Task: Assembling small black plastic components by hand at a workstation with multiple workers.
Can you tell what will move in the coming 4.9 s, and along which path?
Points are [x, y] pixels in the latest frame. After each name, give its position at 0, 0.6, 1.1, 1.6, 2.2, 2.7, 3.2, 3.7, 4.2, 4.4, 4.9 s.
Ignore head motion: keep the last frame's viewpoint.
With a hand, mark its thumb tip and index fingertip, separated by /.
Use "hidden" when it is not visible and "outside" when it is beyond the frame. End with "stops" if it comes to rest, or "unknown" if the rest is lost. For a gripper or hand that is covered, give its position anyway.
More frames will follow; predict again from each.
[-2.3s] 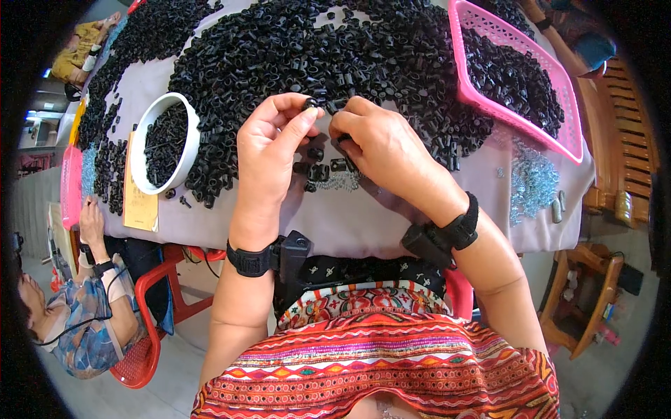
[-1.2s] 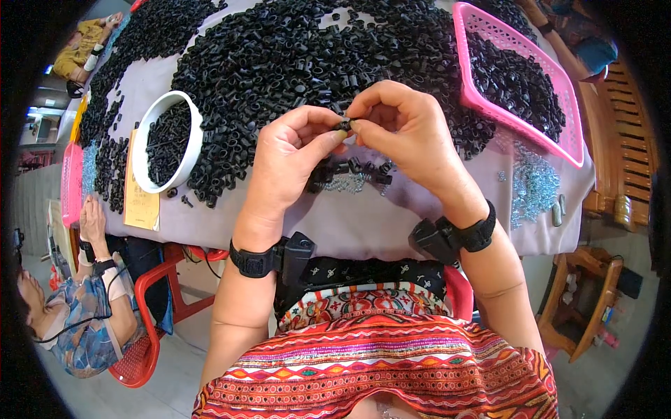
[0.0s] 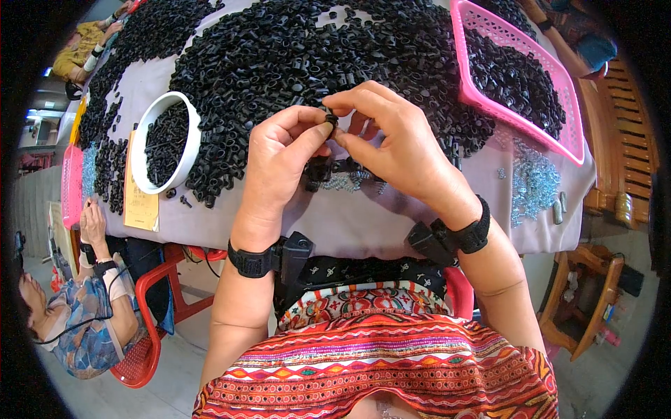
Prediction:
small black plastic clip: [330, 119] [347, 125] hidden hidden hidden hidden hidden hidden hidden hidden hidden
small black plastic clip: hidden hidden hidden hidden hidden [326, 118] [327, 122] [324, 121] [338, 130] [336, 127] [333, 123]
left hand: [330, 127]/[336, 120] [344, 130]/[351, 132] [344, 130]/[348, 146] [338, 139]/[339, 122] [333, 139]/[341, 119] [315, 131]/[324, 107] [324, 134]/[329, 109] [325, 128]/[326, 110] [338, 135]/[339, 111] [338, 133]/[336, 107] [332, 131]/[334, 106]
right hand: [343, 136]/[336, 112] [342, 146]/[357, 129] [339, 149]/[357, 132] [481, 57]/[498, 38] [388, 112]/[392, 111] [370, 121]/[363, 111] [371, 125]/[362, 113] [357, 141]/[358, 132] [352, 128]/[349, 120] [358, 121]/[354, 112] [352, 128]/[338, 117]

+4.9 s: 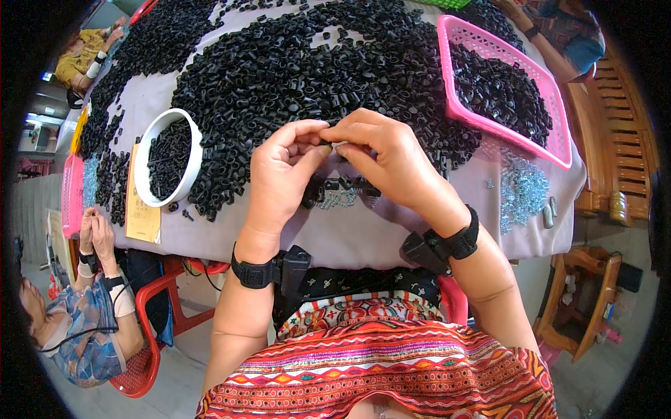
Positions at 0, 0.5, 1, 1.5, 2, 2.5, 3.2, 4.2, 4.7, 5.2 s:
small black plastic clip: [326, 142] [324, 142] [321, 136] [328, 140] [330, 143] [334, 149] [340, 151] [336, 150] stops
left hand: [326, 150]/[327, 126] [327, 147]/[326, 123] [321, 142]/[320, 126] [330, 148]/[326, 128] [331, 151]/[330, 136] [335, 157]/[332, 134] [339, 159]/[334, 124] [335, 153]/[325, 124] [337, 150]/[345, 152] [336, 149]/[345, 156]
right hand: [344, 147]/[331, 137] [344, 148]/[334, 137] [350, 163]/[347, 152] [351, 141]/[344, 131] [353, 141]/[341, 128] [353, 148]/[343, 137] [352, 147]/[338, 122] [332, 172]/[344, 151] [335, 169]/[339, 143] [337, 168]/[338, 138]

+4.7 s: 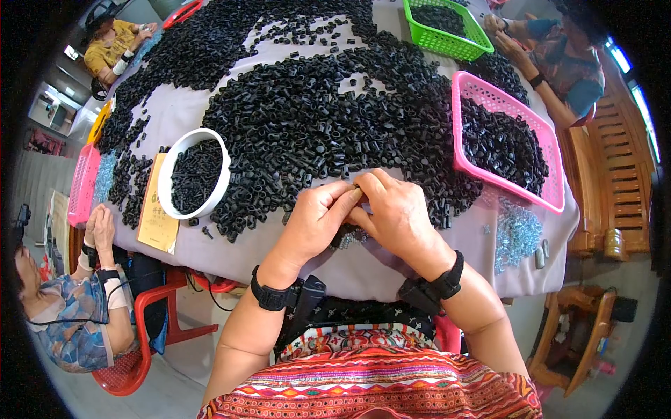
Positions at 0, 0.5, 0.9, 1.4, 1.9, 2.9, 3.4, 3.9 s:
left hand: [356, 192]/[362, 194] [356, 191]/[362, 197] [348, 193]/[360, 197] [358, 197]/[361, 208] [357, 194]/[357, 209] [327, 189]/[329, 171] [333, 175]/[332, 166] [338, 175]/[332, 165]
right hand: [352, 208]/[359, 186] [353, 208]/[358, 181] [352, 208]/[351, 176] [354, 213]/[365, 196] [353, 210]/[363, 196] [405, 172]/[405, 166] [386, 186]/[388, 183] [388, 177]/[385, 174]

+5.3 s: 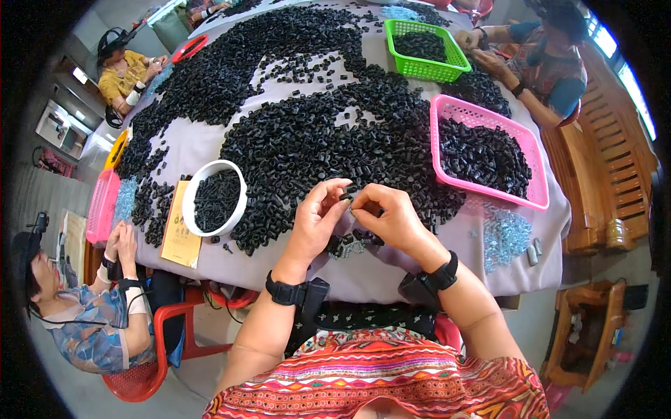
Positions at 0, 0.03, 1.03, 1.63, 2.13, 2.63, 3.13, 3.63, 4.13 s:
small black plastic clip: [345, 197] [345, 199] [350, 210] [328, 189] [340, 197] [349, 209] [356, 213] [353, 209] [346, 204]
left hand: [342, 203]/[345, 194] [342, 203]/[346, 194] [353, 213]/[357, 207] [330, 192]/[331, 188] [341, 201]/[343, 196] [355, 215]/[358, 210] [356, 221]/[359, 216] [354, 214]/[358, 210] [343, 212]/[348, 206]
right hand: [356, 212]/[358, 209] [356, 212]/[358, 209] [361, 209]/[355, 202] [366, 216]/[366, 211] [371, 238]/[366, 231] [355, 210]/[353, 205] [363, 210]/[357, 204] [361, 210]/[356, 206] [352, 217]/[347, 196]

